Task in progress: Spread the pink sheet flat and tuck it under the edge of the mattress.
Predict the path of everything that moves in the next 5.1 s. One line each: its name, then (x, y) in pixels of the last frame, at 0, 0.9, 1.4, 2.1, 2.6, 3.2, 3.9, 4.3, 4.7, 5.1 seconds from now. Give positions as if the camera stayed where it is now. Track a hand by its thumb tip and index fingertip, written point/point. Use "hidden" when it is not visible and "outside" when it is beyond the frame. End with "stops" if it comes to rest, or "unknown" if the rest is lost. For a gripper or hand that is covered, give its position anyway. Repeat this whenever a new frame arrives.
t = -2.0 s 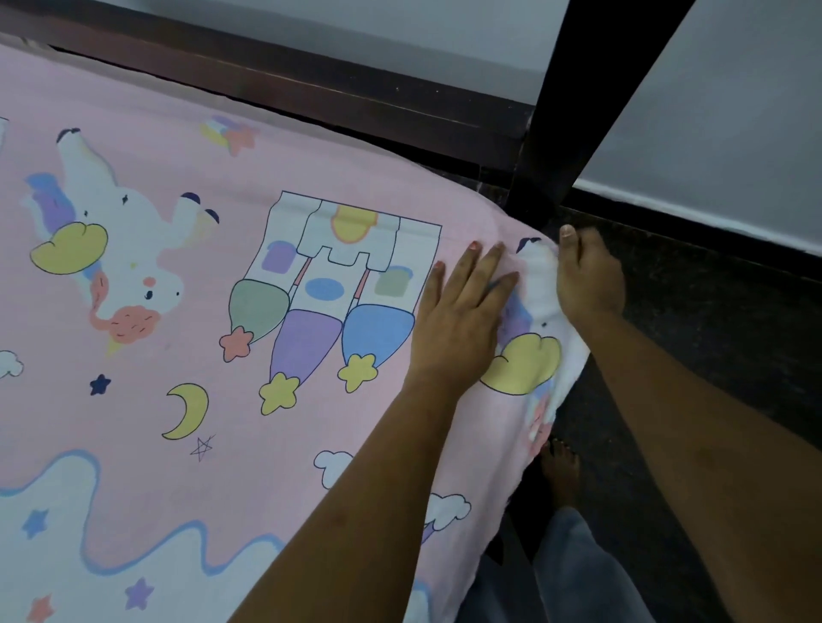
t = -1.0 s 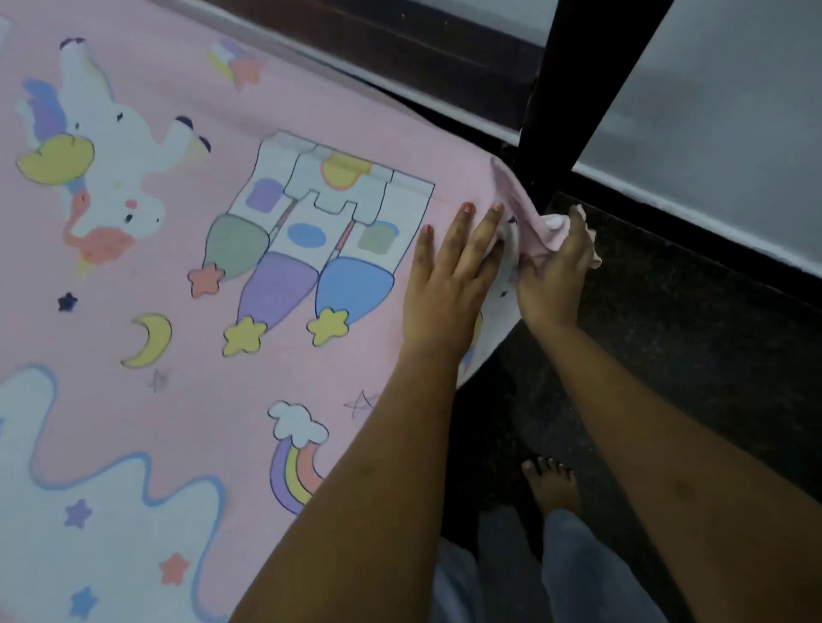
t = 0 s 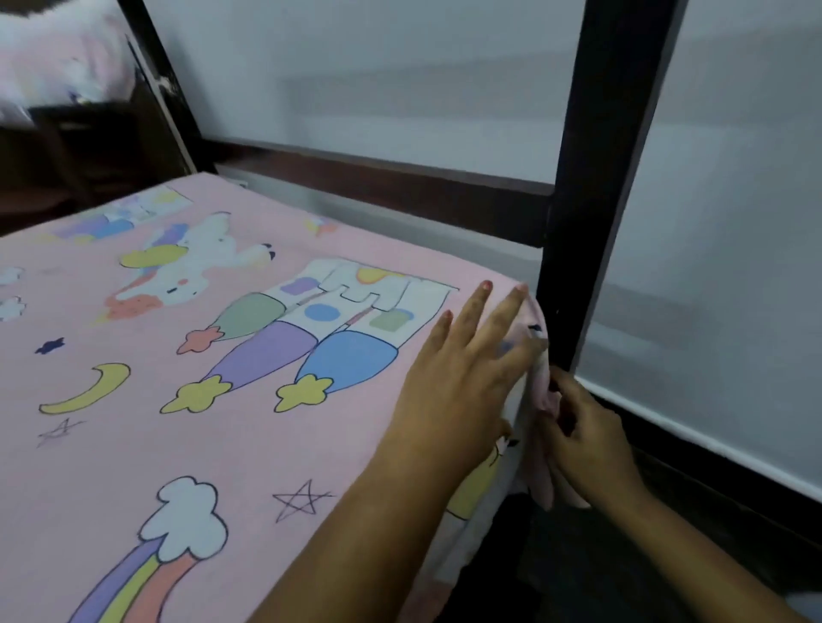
pink unicorn-print sheet: (218, 398) outside (114, 446) (228, 384) (193, 403) (151, 426) (191, 441) (186, 432) (200, 428) (220, 432)
left hand: (502, 401)/(540, 323) (493, 409)/(516, 339) (533, 393)/(544, 331) (508, 354)/(497, 342) (503, 446)/(510, 369) (488, 507)/(491, 455) (512, 570)/(503, 541) (505, 533)/(483, 472) (502, 525)/(492, 471) (539, 453)/(514, 437)

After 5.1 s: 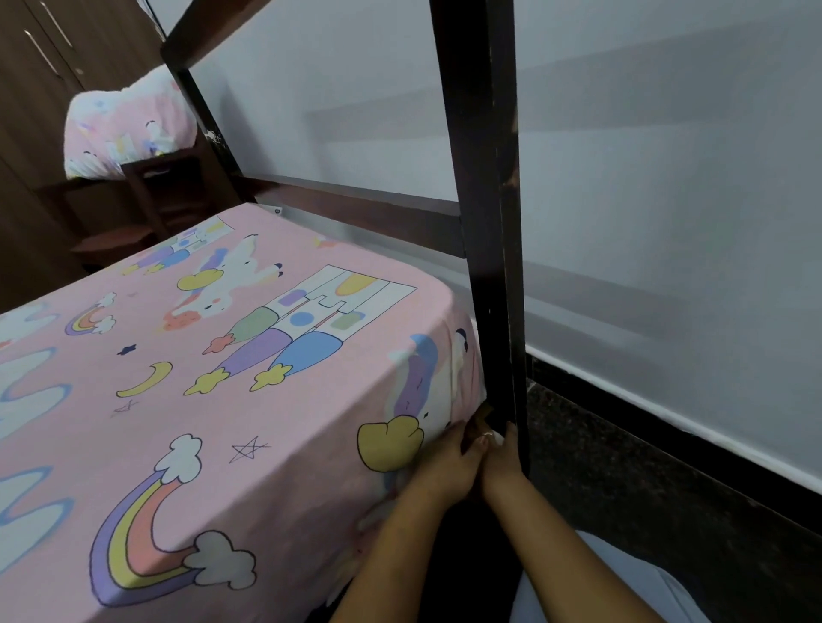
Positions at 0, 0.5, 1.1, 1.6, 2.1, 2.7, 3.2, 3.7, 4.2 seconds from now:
pink unicorn-print sheet: (218, 411) (229, 401) (206, 421) (122, 477) (84, 519) (142, 478) (137, 475) (40, 538) (16, 545)
left hand: (485, 434)/(474, 421) (486, 444)/(474, 408) (467, 453)/(461, 421) outside/(316, 585) outside outside/(339, 593) outside/(339, 589) outside outside
right hand: (460, 423)/(504, 406) (473, 434)/(476, 404) (436, 436)/(441, 394) (442, 455)/(446, 450) (459, 442)/(486, 431) (447, 451)/(452, 439) (430, 456)/(435, 422) (413, 469)/(447, 462) (468, 437)/(482, 431)

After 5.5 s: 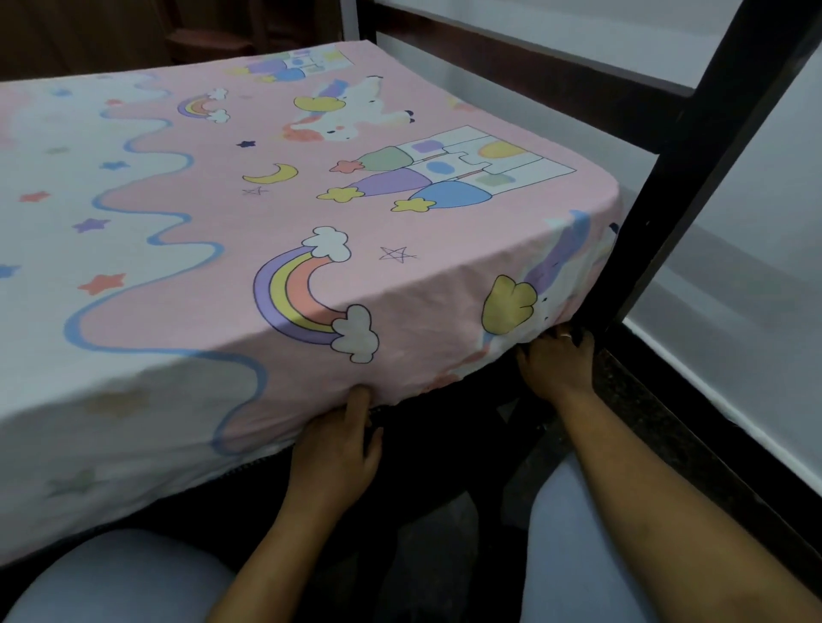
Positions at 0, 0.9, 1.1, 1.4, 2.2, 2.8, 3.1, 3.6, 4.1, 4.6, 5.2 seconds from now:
pink unicorn-print sheet: (257, 251) (43, 280) outside outside outside outside outside outside outside outside outside
left hand: (379, 432)/(371, 404) (138, 502)/(136, 504) outside unknown
right hand: (520, 348)/(522, 333) (270, 464)/(242, 445) (113, 573)/(119, 524) outside (0, 573)/outside outside outside outside outside outside outside

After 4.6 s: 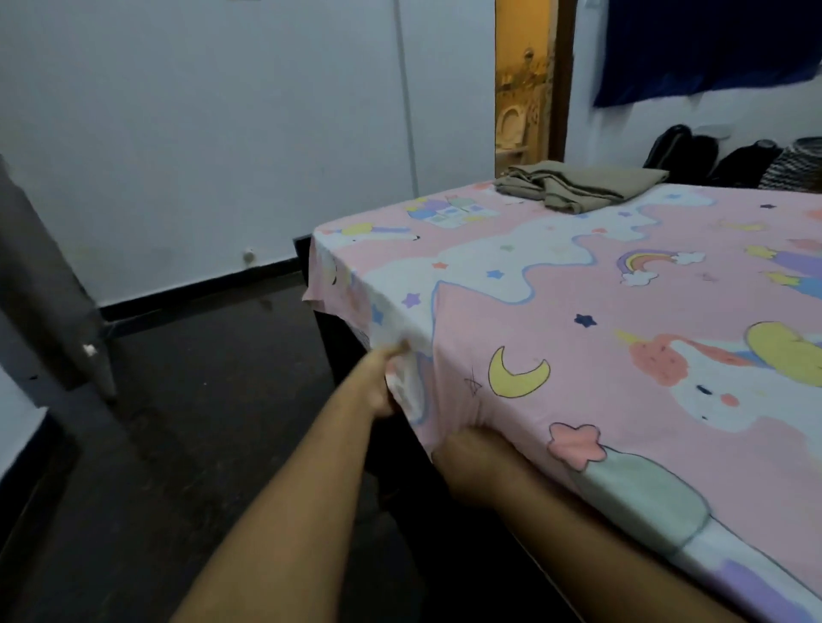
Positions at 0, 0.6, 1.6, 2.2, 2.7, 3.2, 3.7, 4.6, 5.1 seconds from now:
pink unicorn-print sheet: (616, 347) (582, 330) (482, 292) (486, 280) (503, 295) (562, 311) (648, 339) (615, 330) (524, 296)
left hand: (415, 348)/(419, 365) (395, 358)/(400, 364) (348, 312)/(347, 310) (348, 301)/(345, 304) (351, 307)/(337, 289) (396, 243)/(401, 234) (451, 272)/(462, 254) (408, 282)/(412, 265) (335, 277)/(334, 276)
right hand: (443, 456)/(448, 456) (438, 452)/(441, 450) (358, 345)/(362, 349) (314, 268)/(332, 267) (324, 352)/(332, 349) (371, 289)/(396, 270) (455, 287)/(478, 272) (460, 289)/(487, 276) (369, 266)/(389, 255)

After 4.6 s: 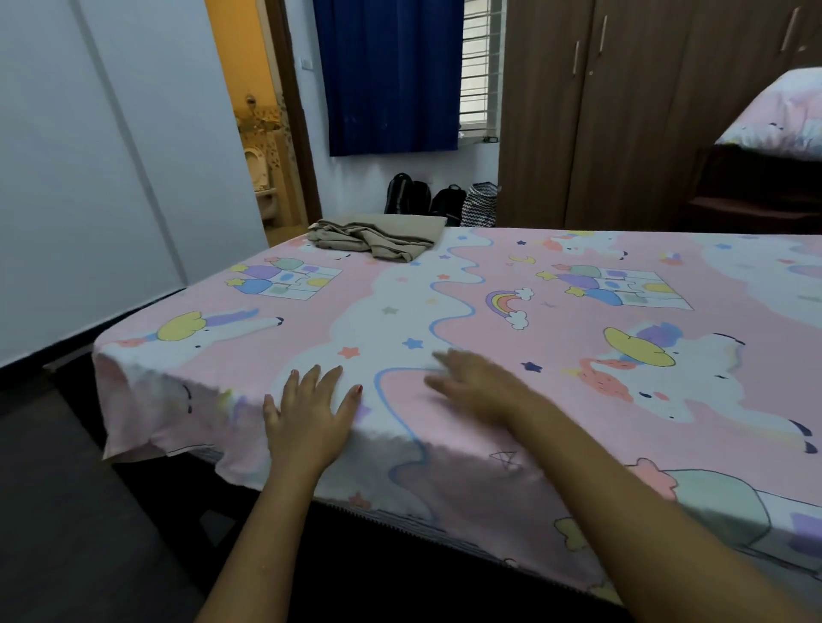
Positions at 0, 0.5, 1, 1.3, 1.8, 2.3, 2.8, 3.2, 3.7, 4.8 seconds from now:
pink unicorn-print sheet: (539, 366) (471, 356) (458, 358) (456, 359) (449, 355) (392, 346) (386, 362) (441, 240) stops
left hand: (353, 386)/(335, 362) (217, 412)/(200, 408) (233, 410)/(228, 432) (200, 422)/(187, 429) (198, 446)/(202, 454) (139, 421)/(130, 418) (138, 525)/(158, 493) outside outside outside
right hand: (429, 378)/(432, 352) (299, 386)/(303, 360) (256, 382)/(249, 364) (267, 419)/(272, 360) (257, 448)/(239, 381) (167, 396)/(157, 359) (170, 442)/(158, 424) (73, 403)/(81, 356) outside outside

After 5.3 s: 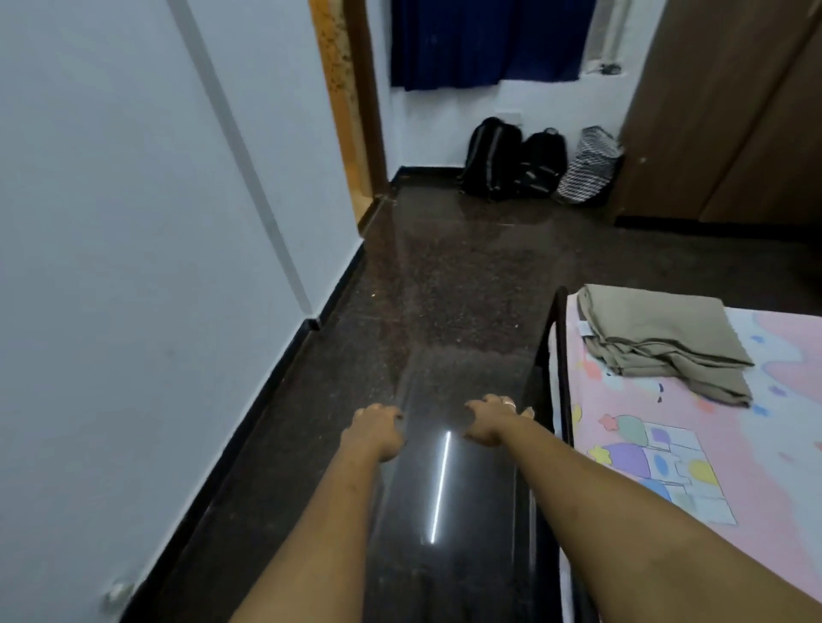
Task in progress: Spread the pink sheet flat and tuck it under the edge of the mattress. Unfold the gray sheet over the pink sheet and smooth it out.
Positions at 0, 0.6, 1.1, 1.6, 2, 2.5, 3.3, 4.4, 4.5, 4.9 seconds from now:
gray sheet: (663, 339) (663, 339) (663, 339) (648, 339) (648, 344) (646, 343) (667, 305) (691, 224) (703, 226) outside
left hand: (403, 434)/(400, 410) (486, 312)/(487, 309) (567, 267)/(570, 271) (586, 276)/(586, 281) (588, 276)/(587, 281) (622, 270)/(623, 278) (684, 215)/(681, 222) outside outside outside
right hand: (467, 430)/(468, 399) (522, 327)/(531, 319) (605, 296)/(624, 300) (612, 315)/(632, 333) (622, 328)/(636, 342) (631, 319)/(626, 331) (657, 200)/(658, 206) (638, 224)/(633, 227) (670, 206)/(665, 211) outside

